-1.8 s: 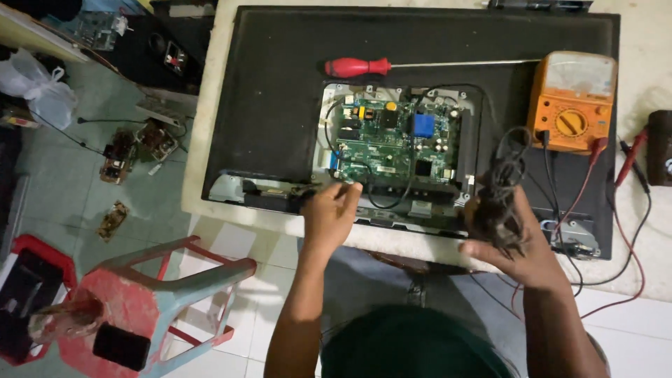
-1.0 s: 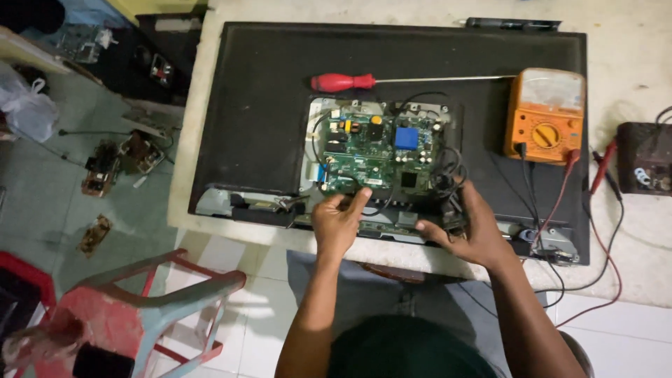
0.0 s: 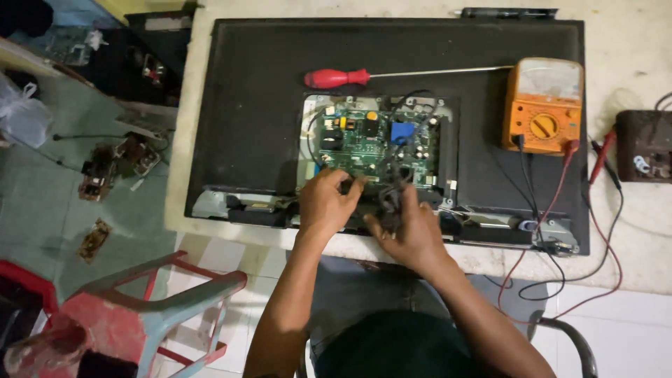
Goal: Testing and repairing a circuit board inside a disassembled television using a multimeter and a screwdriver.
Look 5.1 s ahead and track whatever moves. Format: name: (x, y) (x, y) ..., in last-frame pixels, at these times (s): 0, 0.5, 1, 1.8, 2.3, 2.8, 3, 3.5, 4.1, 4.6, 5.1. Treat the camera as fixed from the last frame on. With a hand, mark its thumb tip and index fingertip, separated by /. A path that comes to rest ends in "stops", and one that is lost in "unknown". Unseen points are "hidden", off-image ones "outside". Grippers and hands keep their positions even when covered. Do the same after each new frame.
bundled black power cord: (392, 191) (364, 183) (372, 183) (414, 125) outside outside outside outside outside outside hidden
black television with exposed circuit board: (388, 128) (388, 128) (388, 128) (388, 128) (388, 128) (388, 128) (388, 128) (388, 128) (369, 133) (376, 128) (383, 126)
left hand: (364, 184)/(351, 185) (355, 186)/(349, 186) (358, 185)/(353, 191) (348, 112)/(310, 56) outside outside (328, 8)/outside (276, 160)/(264, 145) (224, 150)/(201, 145) (229, 139)/(201, 141) (228, 143)/(201, 143)
right hand: (366, 223)/(393, 196) (364, 224)/(374, 191) (361, 220)/(367, 187) (455, 171)/(416, 130) (416, 1)/outside outside outside (524, 171)/(531, 148) (556, 203)/(582, 186) (545, 205)/(572, 186) (554, 201)/(582, 184)

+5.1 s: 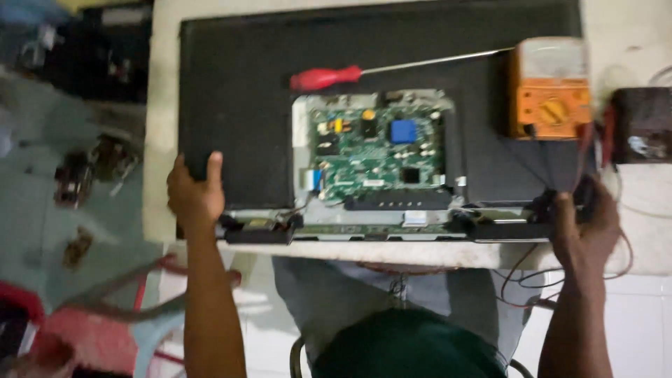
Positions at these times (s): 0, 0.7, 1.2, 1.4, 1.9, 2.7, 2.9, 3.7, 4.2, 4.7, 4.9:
left hand: (214, 154)/(183, 153) (204, 156)/(180, 156) (207, 157)/(181, 157) (208, 155)/(184, 155) (208, 156)/(184, 156) (319, 201)/(314, 180) (351, 210)/(346, 189) (299, 202)/(305, 191) (289, 205)/(297, 194) stops
right hand: (565, 195)/(593, 176) (506, 184)/(529, 161) (507, 186)/(524, 166) (506, 186)/(524, 164) (506, 187)/(525, 165) (505, 189)/(524, 168) stops

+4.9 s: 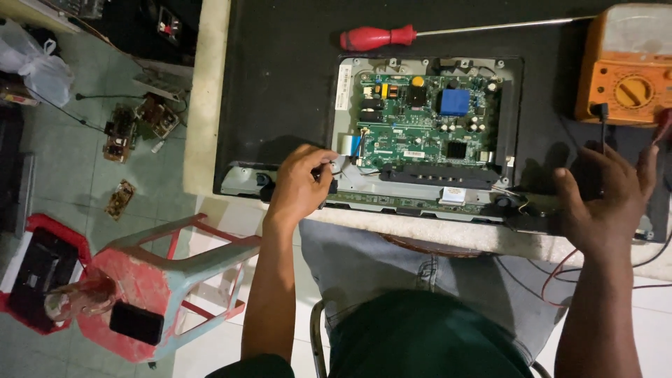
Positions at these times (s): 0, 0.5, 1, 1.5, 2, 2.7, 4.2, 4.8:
left hand: (328, 167)/(338, 157) (331, 169)/(339, 158) (338, 171)/(344, 167) (342, 174)/(342, 169) (342, 171)/(345, 167) (344, 176)/(346, 168) (345, 172)/(346, 167) (343, 177)/(339, 156)
right hand: (562, 174)/(584, 155) (531, 167)/(545, 155) (509, 185)/(519, 168) (510, 188)/(520, 167) (525, 184)/(533, 163) (515, 166)/(517, 152) (524, 170)/(517, 160) (530, 172)/(524, 159)

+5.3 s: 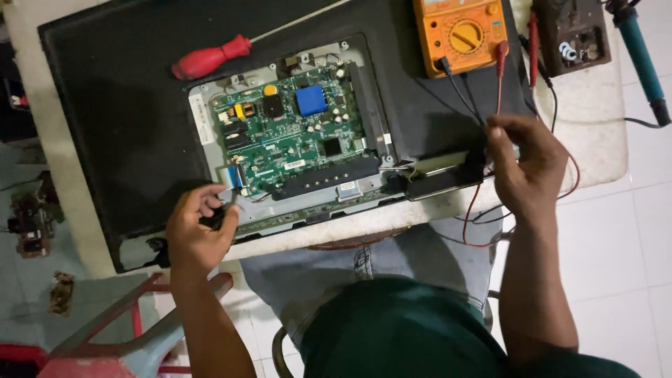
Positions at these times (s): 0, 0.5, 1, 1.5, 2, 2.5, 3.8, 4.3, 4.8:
long red-handled screwdriver: (288, 24) (288, 24) (288, 24) (288, 24) (287, 23) outside outside outside outside
orange analog multimeter with leads: (461, 23) (461, 23) (461, 23) (470, 5) (480, 6) stops
left hand: (233, 207)/(224, 191) (233, 208)/(223, 191) (235, 208)/(226, 193) (234, 208)/(227, 194) (204, 62)/(189, 24) (92, 54)/(80, 28) (345, 41)/(341, 65) (350, 45)/(333, 69) outside
right hand: (491, 130)/(489, 122) (539, 113)/(543, 105) (550, 85)/(549, 70) (439, 70)/(464, 7) (409, 162)/(426, 113) (402, 161)/(418, 109) outside outside outside

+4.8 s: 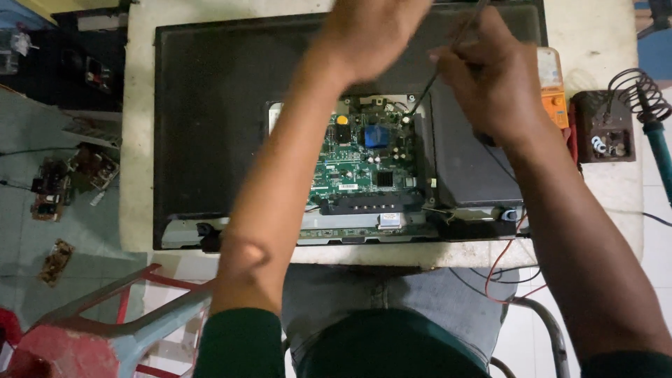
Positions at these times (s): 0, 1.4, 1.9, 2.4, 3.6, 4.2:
long red-handled screwdriver: (458, 42) (445, 43) (462, 36) outside (491, 20) (479, 25)
right hand: (437, 57)/(458, 48) (438, 65)/(440, 78) (432, 78)/(435, 64) (431, 66)/(444, 73) (455, 49)/(470, 34) (436, 53)/(457, 31)

